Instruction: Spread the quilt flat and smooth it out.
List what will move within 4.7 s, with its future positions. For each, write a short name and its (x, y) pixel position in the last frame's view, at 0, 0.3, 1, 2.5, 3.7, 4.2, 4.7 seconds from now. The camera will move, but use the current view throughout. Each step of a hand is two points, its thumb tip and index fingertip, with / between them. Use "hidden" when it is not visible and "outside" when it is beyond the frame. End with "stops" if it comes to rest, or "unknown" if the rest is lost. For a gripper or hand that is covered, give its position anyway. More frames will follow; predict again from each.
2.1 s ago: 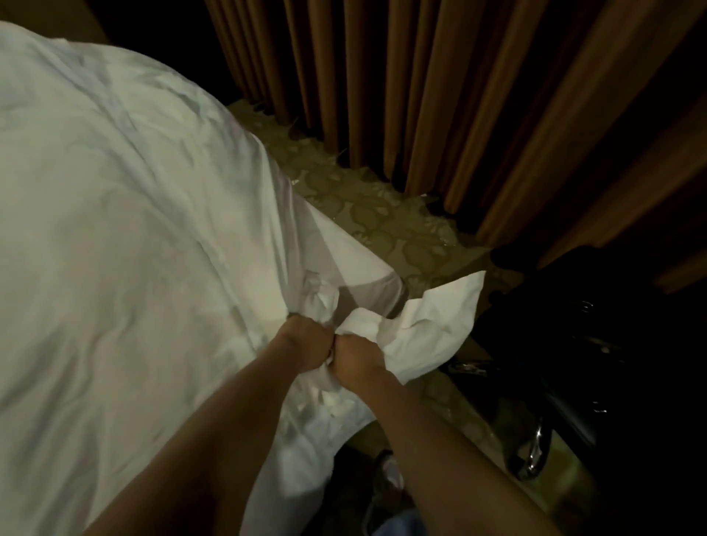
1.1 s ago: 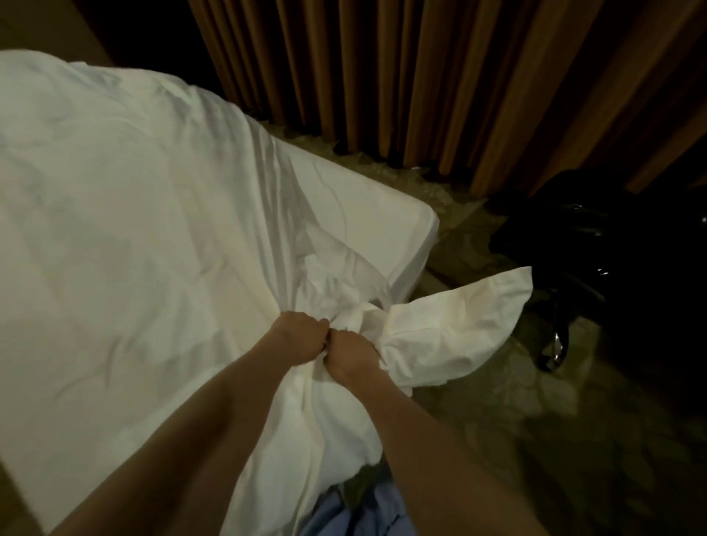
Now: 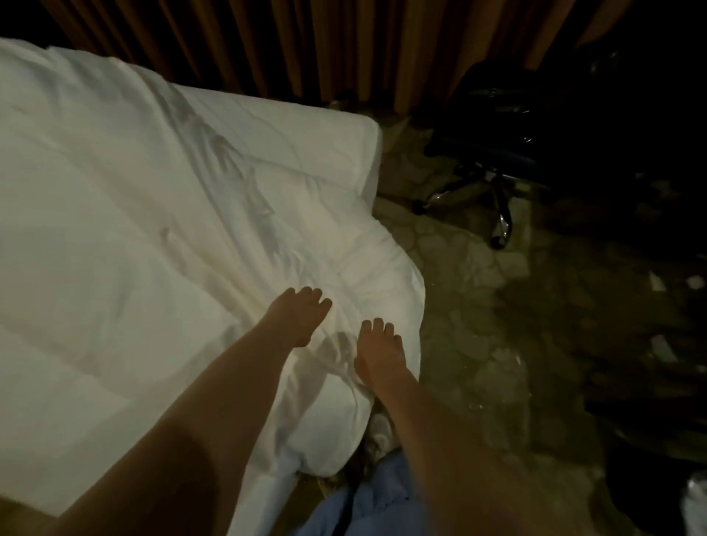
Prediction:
white quilt: (188, 260) (241, 240) (229, 251) (98, 213) (234, 296) (157, 289) (117, 241)
left hand: (305, 324)/(323, 298) (320, 319)/(357, 287) (308, 309)/(312, 302) (223, 216)/(236, 208) (268, 406)/(280, 386) (226, 356)/(246, 345) (118, 306)/(155, 285)
right hand: (361, 348)/(365, 325) (331, 374)/(361, 337) (311, 369)/(334, 332) (336, 240)/(334, 223) (385, 456)/(378, 461) (235, 379)/(263, 351) (181, 303)/(230, 290)

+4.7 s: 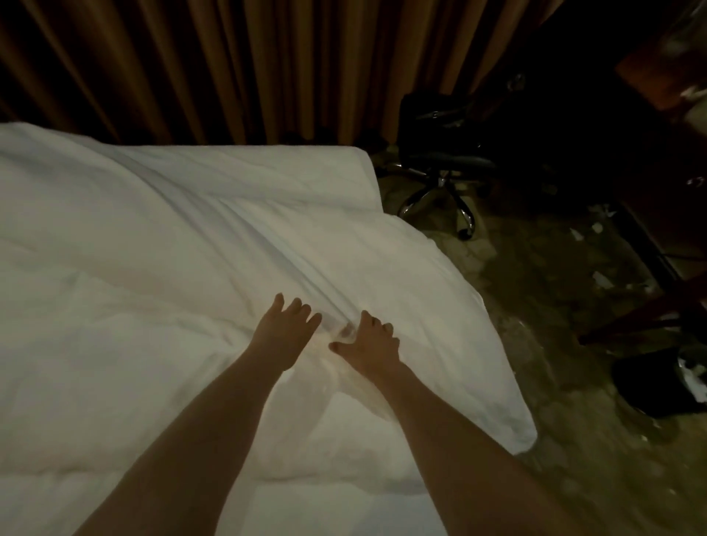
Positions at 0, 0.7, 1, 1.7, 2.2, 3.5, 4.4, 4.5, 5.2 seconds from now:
white quilt: (237, 298) (242, 276) (247, 283) (169, 283) (180, 310) (306, 300) (308, 310) (300, 309) (169, 294)
left hand: (262, 368)/(289, 334) (286, 306)/(314, 284) (214, 295)/(220, 287) (191, 191)/(206, 188) (204, 381)/(219, 364) (348, 360)/(369, 339) (396, 380)/(392, 355) (383, 379)/(380, 353) (151, 341)/(179, 324)
right hand: (331, 341)/(365, 315) (300, 328)/(309, 317) (301, 347)/(302, 343) (309, 327)/(311, 330) (304, 415)/(302, 414) (447, 378)/(443, 359) (476, 390)/(469, 368) (466, 380)/(459, 357) (147, 350)/(171, 340)

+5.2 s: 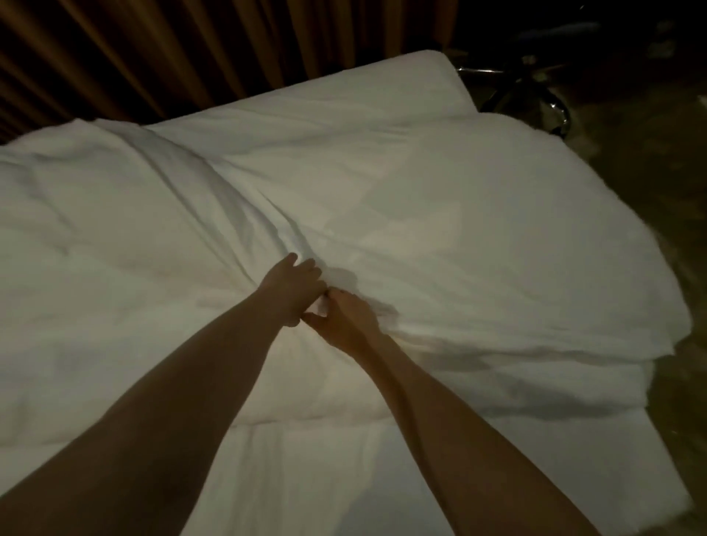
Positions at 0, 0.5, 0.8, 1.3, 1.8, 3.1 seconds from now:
white quilt: (309, 249) (281, 253) (261, 243) (255, 249) (216, 251) (212, 278)
left hand: (306, 300)/(324, 278) (263, 288)/(267, 281) (260, 291)/(273, 278) (231, 288)/(241, 275) (164, 178)/(187, 187) (210, 325)/(231, 311)
right hand: (309, 309)/(323, 296) (299, 321)/(308, 298) (290, 319)/(301, 315) (268, 324)/(280, 315) (295, 130)/(304, 125) (206, 356)/(217, 324)

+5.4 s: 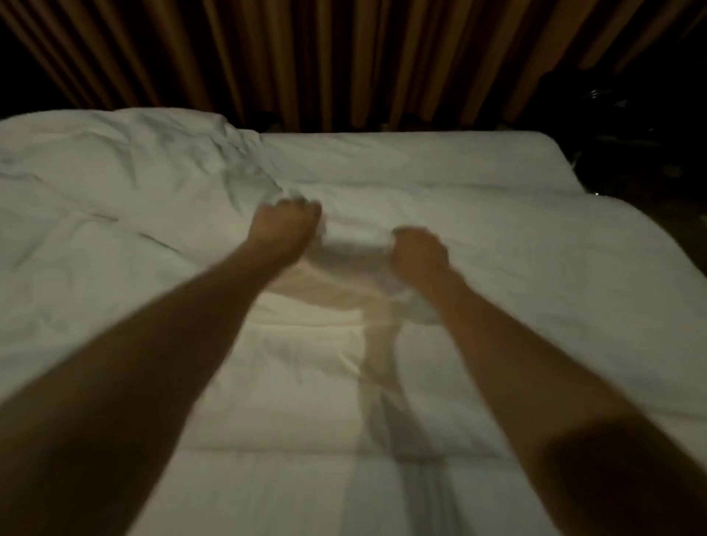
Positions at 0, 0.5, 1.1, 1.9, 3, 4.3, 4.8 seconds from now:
white quilt: (342, 287) (331, 306) (323, 312) (319, 317) (272, 284) (152, 293) (126, 310)
left hand: (314, 223)/(315, 204) (280, 345)/(287, 326) (274, 407)/(259, 408) (251, 408)/(260, 387) (204, 276)/(230, 265) (108, 271)/(125, 264) (63, 218)/(74, 215)
right hand: (393, 232)/(387, 218) (366, 375)/(362, 369) (370, 420)/(362, 407) (346, 450)/(344, 416) (200, 329)/(215, 311) (194, 299)/(204, 296) (163, 272)/(181, 255)

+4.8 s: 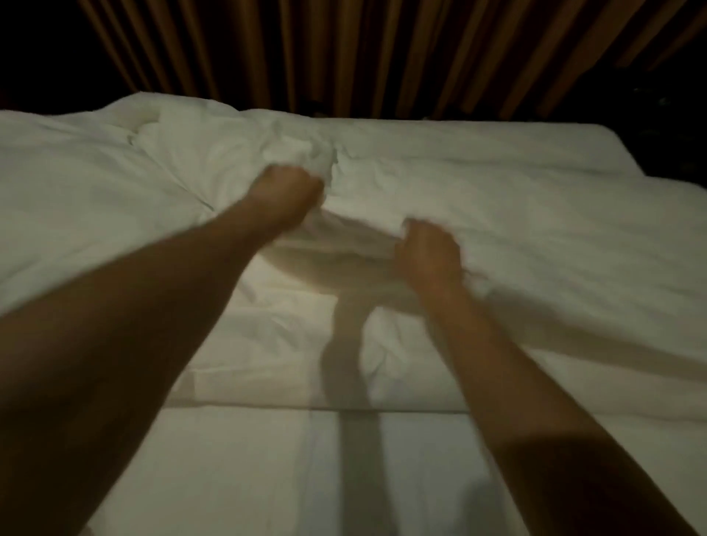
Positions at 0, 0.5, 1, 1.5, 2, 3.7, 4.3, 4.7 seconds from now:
white quilt: (359, 265) (346, 279) (336, 279) (326, 271) (312, 261) (164, 243) (198, 270) (213, 264)
left hand: (312, 177)/(308, 176) (280, 292)/(281, 294) (268, 376)/(276, 357) (255, 325)/(269, 310) (252, 271)/(269, 273) (115, 248)/(130, 242) (87, 374)/(97, 346) (96, 253)/(159, 243)
right hand: (409, 228)/(410, 214) (374, 309)/(368, 300) (367, 388)/(361, 368) (297, 345)/(294, 329) (243, 311)/(253, 306) (171, 260)/(178, 253) (171, 390)/(175, 370) (143, 340)/(146, 334)

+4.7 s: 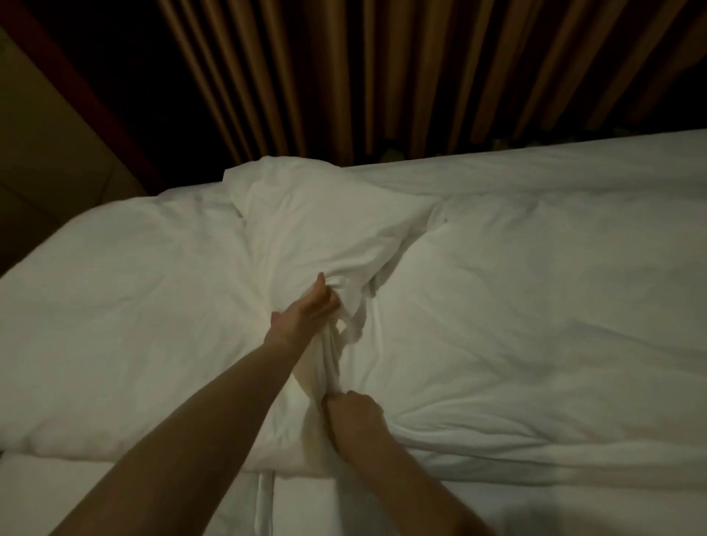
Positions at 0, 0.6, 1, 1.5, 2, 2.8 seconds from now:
white quilt: (392, 326) (361, 330) (334, 334) (332, 316) (360, 302) (349, 297)
left hand: (287, 322)/(338, 307) (266, 284)/(264, 282) (210, 294)/(227, 276) (205, 276)/(228, 269) (227, 266)/(234, 264) (193, 201)/(194, 184)
right hand: (342, 408)/(336, 400) (283, 334)/(284, 329) (262, 368)/(264, 340) (206, 317)/(224, 284) (237, 322)/(258, 288) (229, 279)/(254, 246)

